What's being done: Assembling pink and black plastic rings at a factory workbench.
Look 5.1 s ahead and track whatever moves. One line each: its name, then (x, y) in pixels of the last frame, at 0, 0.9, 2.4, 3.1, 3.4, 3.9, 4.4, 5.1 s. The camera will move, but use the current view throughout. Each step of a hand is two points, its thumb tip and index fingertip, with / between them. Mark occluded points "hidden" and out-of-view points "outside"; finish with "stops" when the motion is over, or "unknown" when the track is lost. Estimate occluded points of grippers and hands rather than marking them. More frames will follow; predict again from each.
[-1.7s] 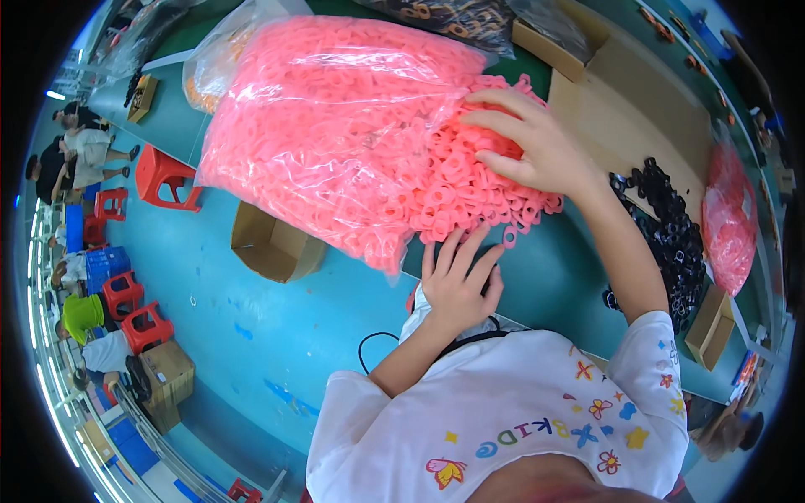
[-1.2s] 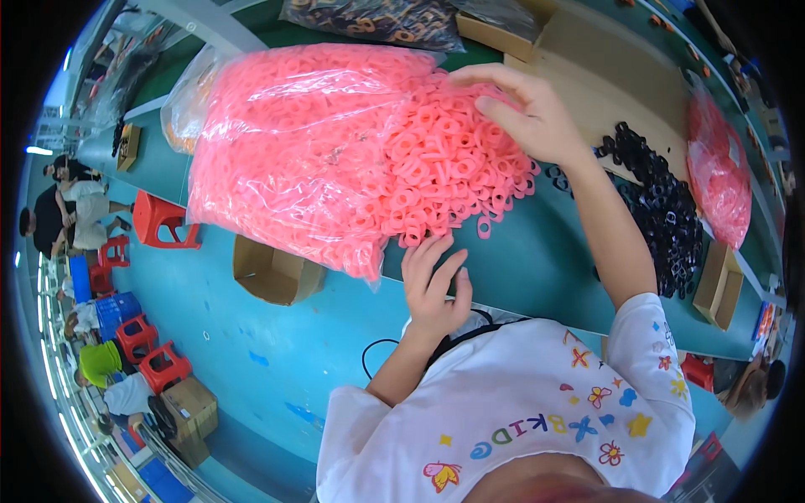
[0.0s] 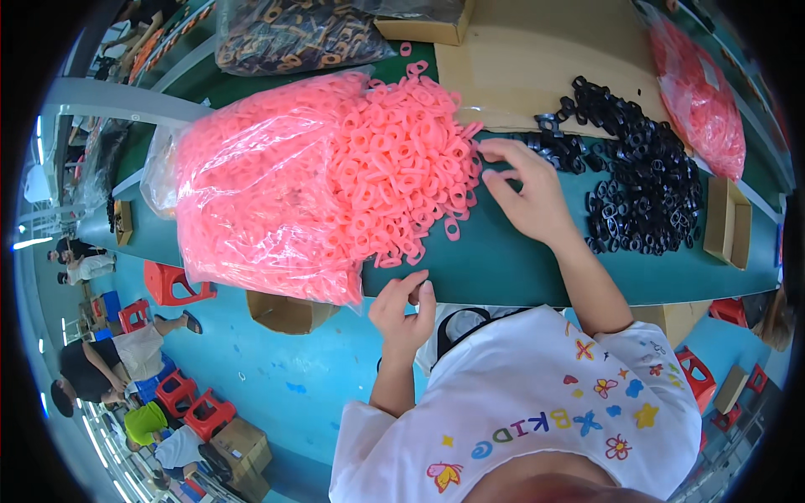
shallow square cardboard tray: (425, 21) (425, 21) (470, 22) (516, 229) (509, 277) (500, 238) (509, 266) (531, 242)
small clear plastic bag: (419, 8) (419, 8) (469, 6) (512, 89) (551, 29) (515, 40) (524, 46) (524, 46)
small cluster of black plastic rings: (562, 148) (562, 148) (562, 148) (562, 148) (562, 148) (562, 148) (539, 152) (586, 172)
left hand: (424, 282)/(422, 274) (434, 260)/(434, 259) (430, 273)/(431, 275) (475, 258)/(450, 200) (468, 295)/(463, 244) (476, 295)/(438, 225) (460, 310)/(447, 247) (505, 308)/(483, 243)
right hand: (488, 176)/(482, 149) (405, 75)/(402, 68) (521, 26)/(511, 18) (584, 161)/(585, 158) (574, 45)/(577, 52) (560, 69)/(563, 64) (528, 171)/(517, 149) (558, 172)/(549, 157)

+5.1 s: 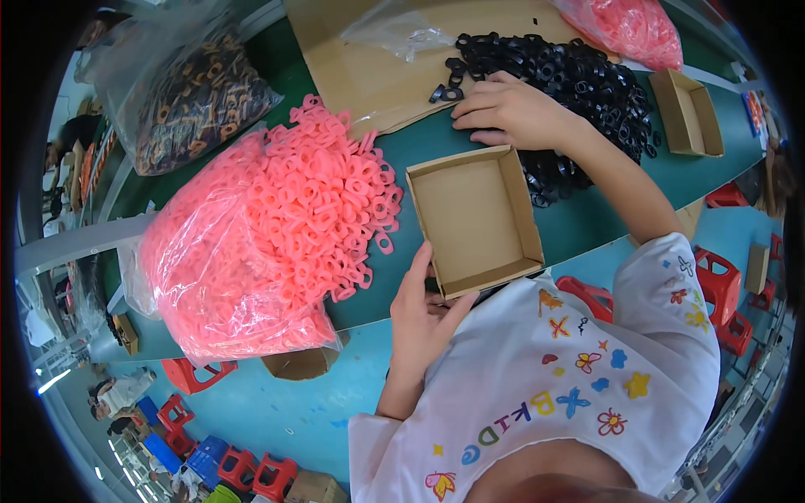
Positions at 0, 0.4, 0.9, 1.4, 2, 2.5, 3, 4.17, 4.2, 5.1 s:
shallow square cardboard tray: (474, 221) (465, 213) (459, 218) (458, 218) (454, 215) (464, 202) (458, 175) stops
black plastic ring: hidden hidden (448, 113) (454, 118) (451, 113) (496, 91) (565, 124) hidden hidden hidden
left hand: (472, 296)/(425, 243) (464, 290)/(435, 265) (466, 294)/(437, 277) (465, 294)/(434, 279) (462, 291)/(431, 277) (467, 284)/(444, 267) (448, 255)/(429, 248) outside unknown
right hand: (480, 139)/(465, 128) (448, 95)/(433, 79) (453, 118)/(452, 112) (456, 120)/(455, 118) (455, 114)/(451, 111) (499, 92)/(489, 90) (571, 134)/(561, 119) (567, 148)/(562, 121) (570, 151)/(565, 123) unknown

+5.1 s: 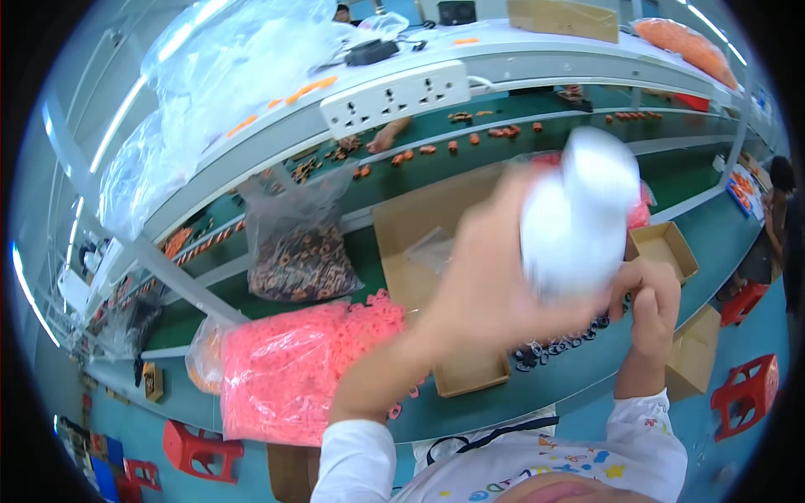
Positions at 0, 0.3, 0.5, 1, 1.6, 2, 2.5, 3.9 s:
white plastic drink bottle: (575, 224) (473, 381) (458, 388) (436, 448) (357, 415) (319, 417) (252, 404) (339, 420)
white bottle cap: (601, 165) (490, 358) (463, 358) (459, 439) (522, 309) (535, 305) (515, 308) (506, 298)
left hand: (591, 296)/(564, 189) (491, 402)/(462, 356) (472, 402)/(435, 368) (429, 487)/(471, 430) (378, 439)/(340, 374) (323, 396)/(280, 369) (247, 375)/(201, 399) (353, 420)/(309, 369)
right hand: (637, 292)/(609, 301) (467, 376)/(502, 353) (444, 373)/(470, 359) (464, 454)/(452, 425) (519, 330)/(517, 293) (534, 316)/(531, 293) (515, 316)/(512, 295) (509, 308)/(504, 278)

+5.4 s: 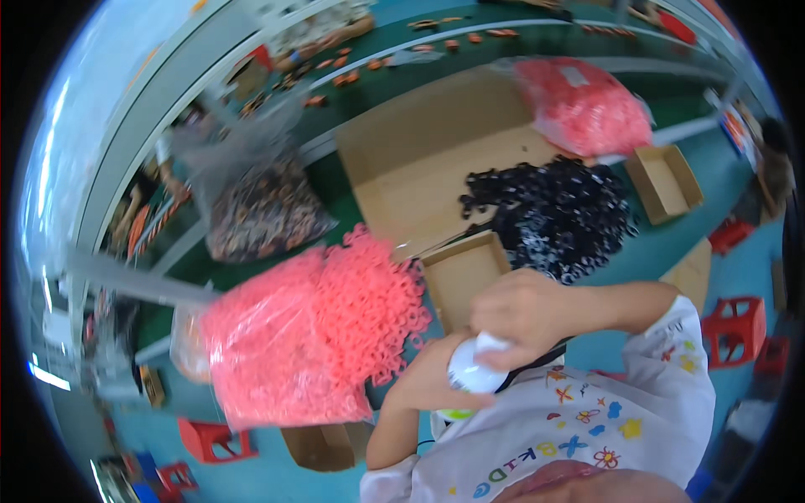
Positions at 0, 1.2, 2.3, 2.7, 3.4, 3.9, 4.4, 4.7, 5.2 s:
pink plastic ring: hidden hidden hidden hidden hidden (395, 298) (458, 262) (464, 269) (461, 271)
black plastic ring: hidden hidden hidden hidden hidden (538, 234) (517, 241) (493, 247) (484, 262)
right hand: (476, 341)/(494, 323) (569, 273)/(580, 284) (557, 252)/(558, 238) (522, 242)/(522, 228) (529, 236)/(523, 221) (528, 237)/(527, 228) (514, 242)/(513, 235) (499, 236)/(488, 237) (485, 258)/(465, 238)

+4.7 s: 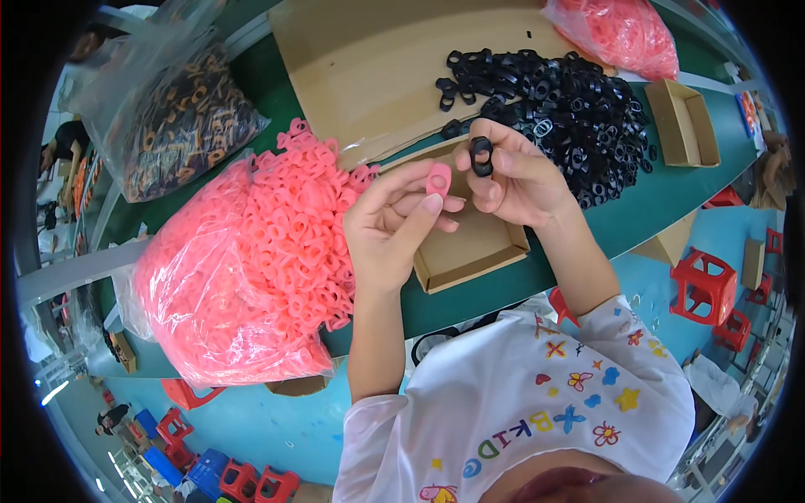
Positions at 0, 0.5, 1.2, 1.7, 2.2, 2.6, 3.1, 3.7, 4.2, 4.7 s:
pink plastic ring: (438, 181) (429, 179) (427, 191) (430, 199) (439, 195) (440, 200) (441, 202) (419, 208) stops
black plastic ring: (481, 156) (466, 175) (452, 200) (448, 207) (450, 206) (449, 214) (441, 205) (418, 202) hidden hidden
black plastic ring: hidden hidden hidden hidden hidden hidden hidden hidden (494, 177) (464, 184)
left hand: (432, 198)/(424, 159) (426, 205)/(416, 176) (422, 204)/(421, 195) (421, 202)/(434, 197) (428, 209)/(432, 207) (423, 209)/(428, 207) (435, 221)/(428, 189) (358, 178)/(354, 169) (398, 197)/(389, 166) (406, 196)/(402, 161)
right hand: (501, 149)/(482, 146) (476, 178)/(445, 144) (450, 214)/(441, 183) (447, 215)/(437, 190) (451, 222)/(453, 204) (512, 138)/(506, 131) (503, 129)/(502, 99) (491, 127)/(499, 110) (513, 169)/(498, 174) (465, 201)/(458, 168)

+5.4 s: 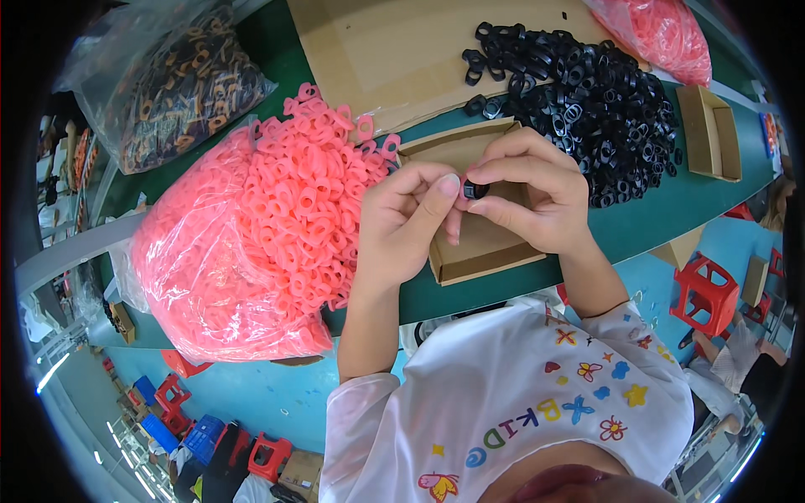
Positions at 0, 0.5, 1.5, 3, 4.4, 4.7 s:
pink plastic ring: hidden hidden hidden (401, 147) (462, 167) (459, 169)
black plastic ring: hidden hidden hidden (539, 117) (479, 163) (475, 169)
left hand: (446, 181)/(460, 185) (446, 182)/(463, 186) (449, 192)/(455, 181) (393, 151)/(386, 136) (450, 178)/(457, 162) (446, 177)/(458, 167)
right hand: (473, 209)/(473, 175) (472, 208)/(469, 178) (541, 131)/(527, 138) (565, 106)/(543, 104) (489, 182)/(481, 145) (483, 187)/(475, 144)

